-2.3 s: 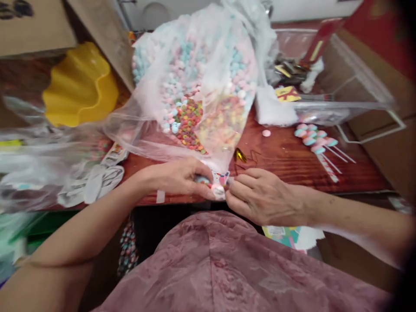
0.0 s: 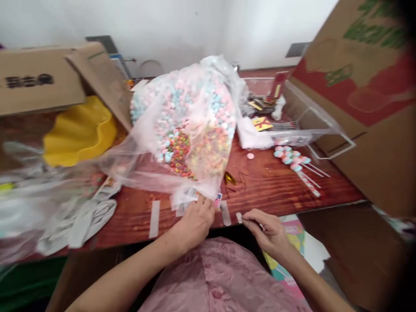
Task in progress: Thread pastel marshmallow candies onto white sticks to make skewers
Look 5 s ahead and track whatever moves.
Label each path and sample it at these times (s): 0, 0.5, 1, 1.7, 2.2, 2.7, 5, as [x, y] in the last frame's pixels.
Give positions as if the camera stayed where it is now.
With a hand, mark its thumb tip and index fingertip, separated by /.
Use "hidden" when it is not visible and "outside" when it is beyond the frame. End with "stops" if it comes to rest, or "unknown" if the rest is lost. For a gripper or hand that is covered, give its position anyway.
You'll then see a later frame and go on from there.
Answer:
pastel marshmallow skewer: [291, 163] [293, 162] [284, 176] [249, 203] [245, 217] [242, 225] [267, 188]
clear printed candy wrapper: hidden [201, 196] [204, 197] [213, 207] [217, 212] [216, 221] [215, 214]
left hand: [206, 217]/[212, 212] [198, 201]/[204, 202] [197, 202]/[201, 206] [208, 208]/[209, 211] [210, 212]/[213, 213] [211, 215]/[214, 218] [207, 212]/[208, 216]
right hand: [247, 218]/[244, 223] [306, 174]/[304, 175] [306, 187]/[301, 187] [274, 213]/[272, 214] [270, 223]/[269, 229] [275, 231]/[267, 230] [288, 182]/[292, 185]

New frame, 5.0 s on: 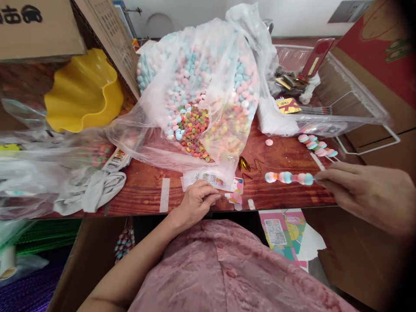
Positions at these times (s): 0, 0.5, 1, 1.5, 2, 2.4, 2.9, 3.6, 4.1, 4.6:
pastel marshmallow skewer: [291, 178] [266, 205] [257, 212] [237, 215] [230, 211] [228, 202] [225, 206] [219, 212] [214, 218] [217, 202]
clear printed candy wrapper: [229, 198] [233, 197] [234, 209] [227, 214] [225, 212] [220, 202] [220, 205] [217, 212] [214, 218] [217, 202]
left hand: [220, 195]/[221, 199] [224, 195]/[225, 200] [224, 203]/[227, 209] [240, 228]/[225, 219] [237, 220]/[228, 212] [223, 217]/[220, 204] [225, 209]/[220, 205] [239, 211]/[239, 209] [231, 204]/[229, 214] [224, 182]/[226, 194]
right hand: [319, 174]/[322, 177] [298, 221]/[290, 220] [283, 218]/[277, 219] [270, 221]/[256, 221] [255, 212]/[249, 220] [264, 203]/[256, 206] [254, 206]/[249, 214] [243, 203]/[239, 210] [240, 188]/[238, 193] [228, 187]/[227, 195]

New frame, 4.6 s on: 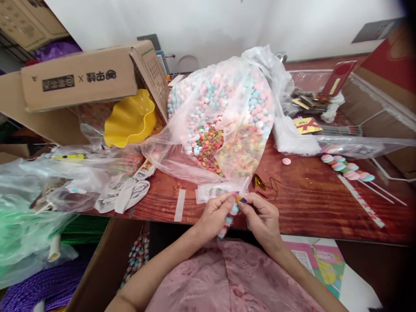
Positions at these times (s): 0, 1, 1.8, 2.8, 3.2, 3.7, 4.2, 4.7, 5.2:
pastel marshmallow skewer: [229, 218] [235, 221] [237, 223] [219, 220] [220, 226] [220, 227] [226, 230] [224, 228] [231, 227]
clear printed candy wrapper: [229, 218] [235, 221] hidden [219, 220] [220, 226] [220, 227] [226, 230] [224, 228] [231, 227]
gold twist tie: hidden hidden hidden hidden hidden hidden hidden [263, 192] [256, 201]
left hand: [236, 198]/[239, 211] [242, 227]/[235, 234] [236, 225]/[232, 236] [233, 203]/[228, 211] [235, 207]/[231, 215] [234, 208]/[232, 214] [242, 210]/[239, 217] [237, 210]/[233, 214] [246, 208]/[244, 214]
right hand: [241, 204]/[239, 211] [247, 218]/[249, 227] [256, 215]/[254, 222] [291, 193]/[291, 195] [281, 194]/[281, 199] [283, 195]/[284, 197] [279, 193]/[277, 196] [266, 193]/[265, 195] [268, 202]/[263, 207]

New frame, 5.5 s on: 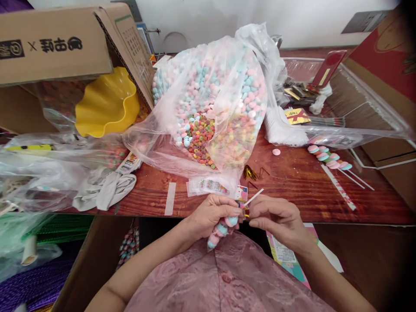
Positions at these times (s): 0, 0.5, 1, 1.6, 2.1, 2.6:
pastel marshmallow skewer: [223, 228] [221, 226] [223, 222] [224, 214] [210, 240] [222, 230]
clear printed candy wrapper: [223, 228] [221, 226] [223, 222] [224, 214] [210, 240] [222, 230]
gold twist tie: [246, 213] [239, 211] [227, 199] [225, 192] [235, 231] [231, 239]
left hand: [243, 211]/[240, 217] [240, 212]/[238, 218] [235, 204]/[235, 208] [232, 202]/[226, 215] [231, 241]/[230, 242] [223, 242]/[214, 235]
right hand: [249, 218]/[250, 221] [238, 218]/[241, 221] [241, 208]/[232, 206] [234, 208]/[236, 210] [249, 241]/[231, 242] [238, 238]/[236, 242]

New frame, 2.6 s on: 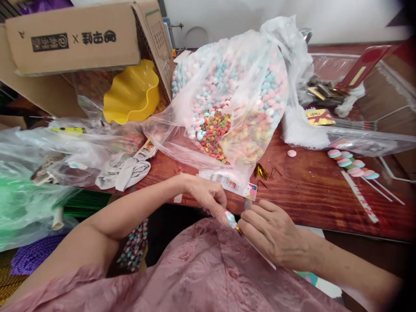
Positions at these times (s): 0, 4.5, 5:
clear printed candy wrapper: hidden [219, 187] [227, 200]

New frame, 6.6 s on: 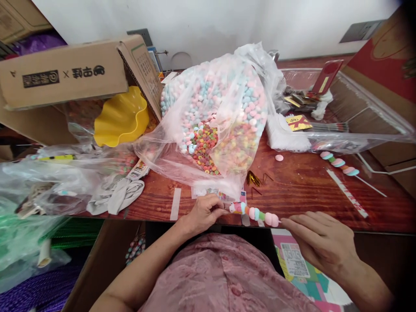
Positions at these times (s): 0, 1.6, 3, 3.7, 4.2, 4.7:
pastel marshmallow skewer with green ring: [256, 214] [237, 214] [233, 212] [240, 215] [238, 212] [235, 208]
left hand: [227, 210]/[222, 214] [237, 232]/[237, 216] [240, 235]/[230, 219] [241, 223]/[236, 214] unknown
right hand: [295, 226]/[281, 223] [270, 213]/[260, 216] [261, 216]/[254, 213] [278, 219]/[269, 222] [247, 219]/[257, 224] [269, 210]/[264, 215]

